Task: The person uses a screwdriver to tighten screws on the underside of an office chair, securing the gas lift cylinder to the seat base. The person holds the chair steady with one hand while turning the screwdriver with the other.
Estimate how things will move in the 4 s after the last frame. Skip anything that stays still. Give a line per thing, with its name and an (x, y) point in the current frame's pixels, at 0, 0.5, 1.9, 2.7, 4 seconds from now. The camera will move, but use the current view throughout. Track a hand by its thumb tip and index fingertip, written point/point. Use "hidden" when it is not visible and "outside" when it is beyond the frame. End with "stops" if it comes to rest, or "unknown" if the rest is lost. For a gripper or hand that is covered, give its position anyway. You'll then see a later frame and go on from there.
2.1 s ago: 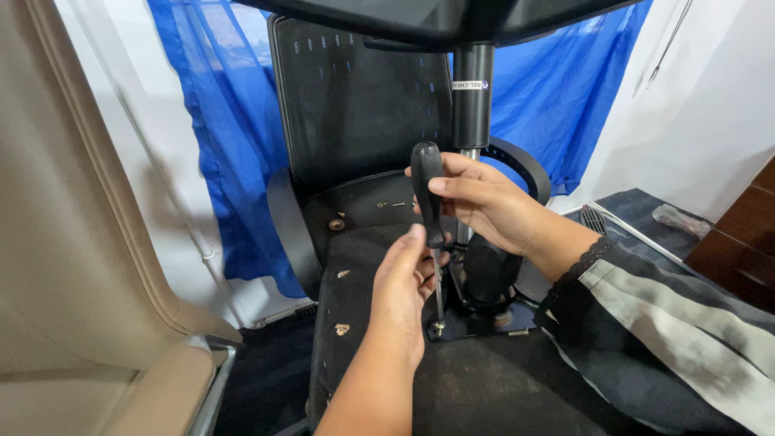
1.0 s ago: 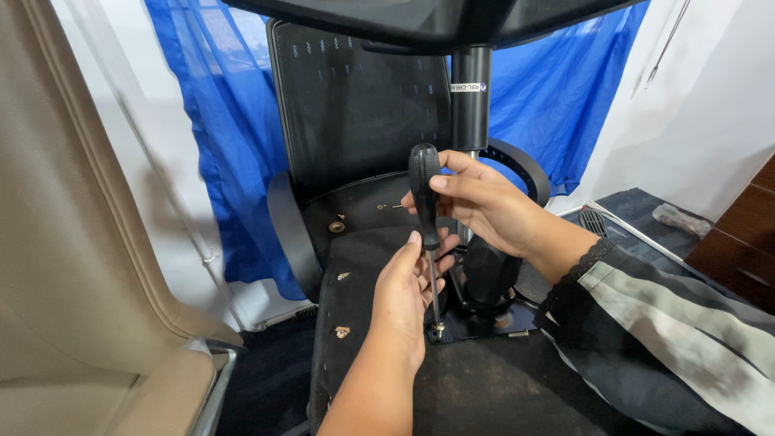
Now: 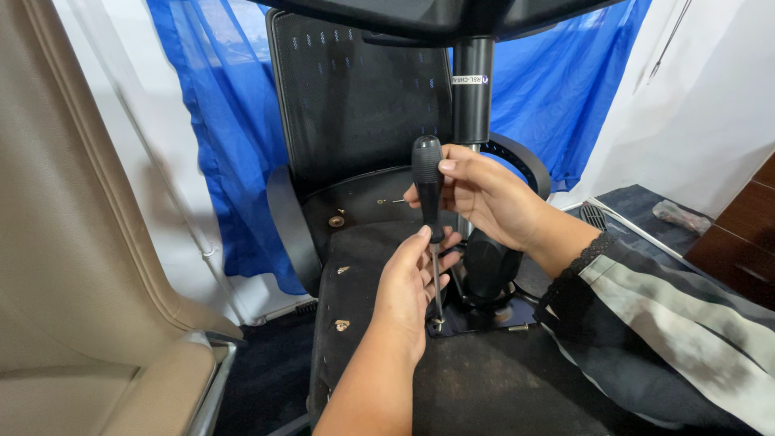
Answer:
left hand: (425, 228)/(452, 230) (425, 227)/(443, 225) (419, 225)/(449, 230) (419, 223)/(448, 227) (464, 322)/(445, 313)
right hand: (448, 163)/(426, 172) (448, 164)/(429, 169) (433, 177)/(427, 159) (431, 185)/(420, 164) (446, 157)/(436, 164)

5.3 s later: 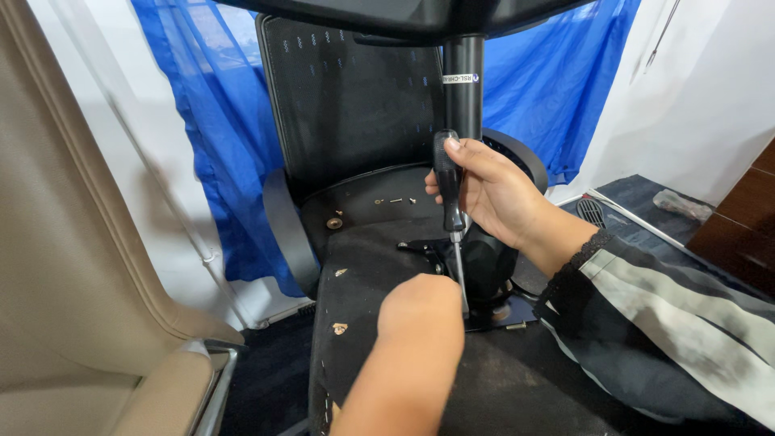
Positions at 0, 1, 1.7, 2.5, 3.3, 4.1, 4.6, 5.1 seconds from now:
black-handled screwdriver: (452, 212) (442, 213) (441, 214) (435, 217) stops
left hand: (441, 319)/(443, 314) (444, 337)/(437, 320) (441, 333)/(441, 319) (445, 323)/(428, 318) (452, 311)/(430, 306) (449, 321)/(426, 311) (448, 325)/(430, 313) (448, 330)/(444, 309)
right hand: (456, 141)/(443, 158) (452, 145)/(439, 158) (452, 145)/(438, 160) (447, 150)/(434, 160) (434, 169)/(417, 163) (434, 185)/(417, 162) (443, 179)/(422, 154) (443, 177)/(422, 154)

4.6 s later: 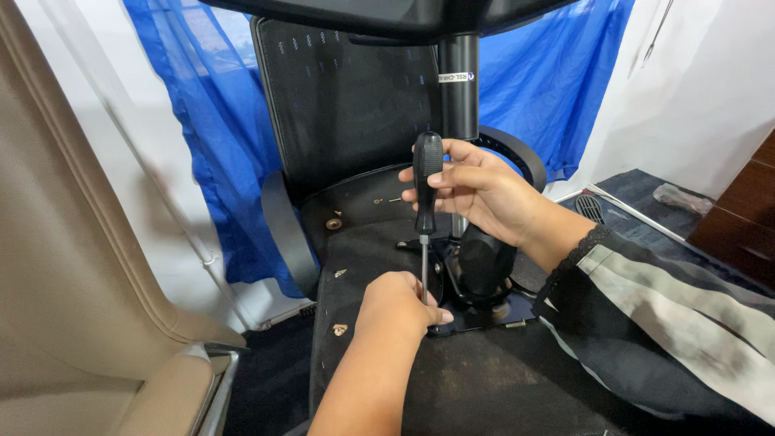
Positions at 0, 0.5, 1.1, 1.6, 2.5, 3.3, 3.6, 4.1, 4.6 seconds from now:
right hand: (437, 176)/(416, 152) (437, 175)/(416, 152) (436, 179)/(415, 155) (442, 170)/(425, 149) (418, 183)/(417, 157) (416, 179)/(405, 158) (432, 165)/(404, 157) (421, 175)/(417, 162) (419, 180)/(400, 169)

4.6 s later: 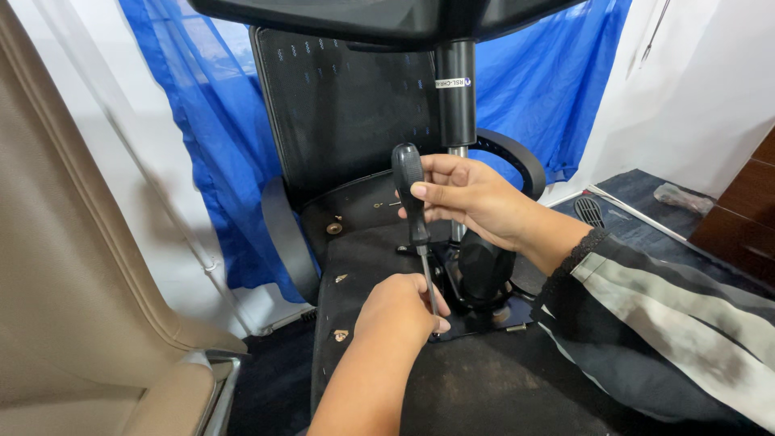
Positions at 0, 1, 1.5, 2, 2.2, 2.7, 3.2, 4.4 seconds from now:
right hand: (418, 186)/(398, 175) (420, 192)/(400, 172) (423, 189)/(412, 168) (416, 194)/(401, 171) (416, 193)/(401, 172) (415, 193)/(403, 172) (415, 195)/(402, 174) (408, 205)/(410, 177)

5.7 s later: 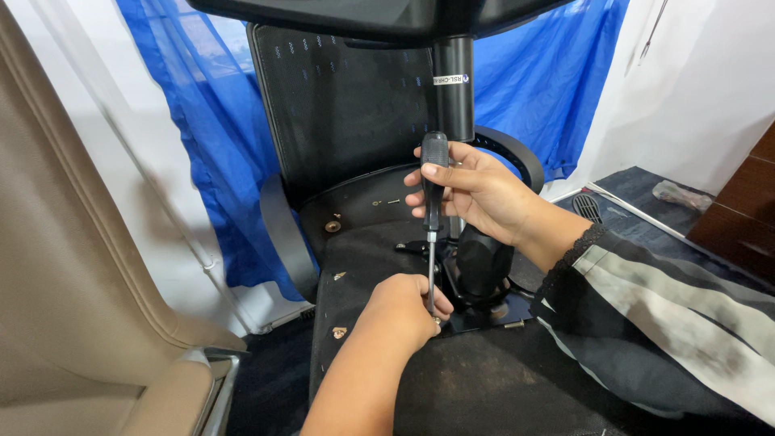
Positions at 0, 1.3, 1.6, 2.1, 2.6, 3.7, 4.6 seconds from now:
left hand: (438, 329)/(448, 312) (437, 330)/(446, 320) (440, 324)/(450, 312) (446, 331)/(420, 316) (452, 327)/(439, 317) (434, 335)/(450, 328) (438, 323)/(431, 317)

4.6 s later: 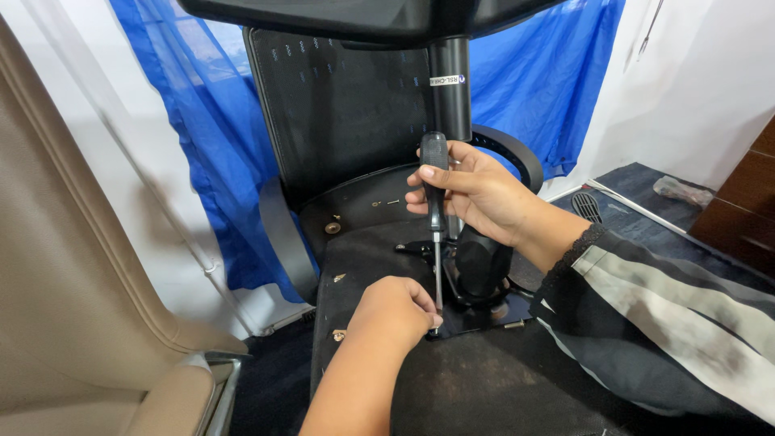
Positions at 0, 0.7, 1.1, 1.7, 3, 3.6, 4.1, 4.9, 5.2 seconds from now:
black-handled screwdriver: (436, 213) (436, 218) (427, 221) (422, 222) (420, 222) (417, 221) (414, 219) stops
left hand: (438, 323)/(431, 317) (444, 327)/(429, 322) (441, 325)/(427, 324) (442, 323)/(425, 323) (445, 266)/(436, 266) (442, 242)/(421, 250) (426, 231)/(411, 243) (421, 230)/(411, 236) (419, 229)/(409, 231)
right hand: (427, 166)/(419, 155) (421, 177)/(425, 159) (421, 178)/(406, 161) (421, 177)/(405, 145) (409, 196)/(398, 175) (408, 195)/(402, 176) (410, 198)/(399, 173) (405, 189)/(390, 176) (407, 190)/(394, 180)

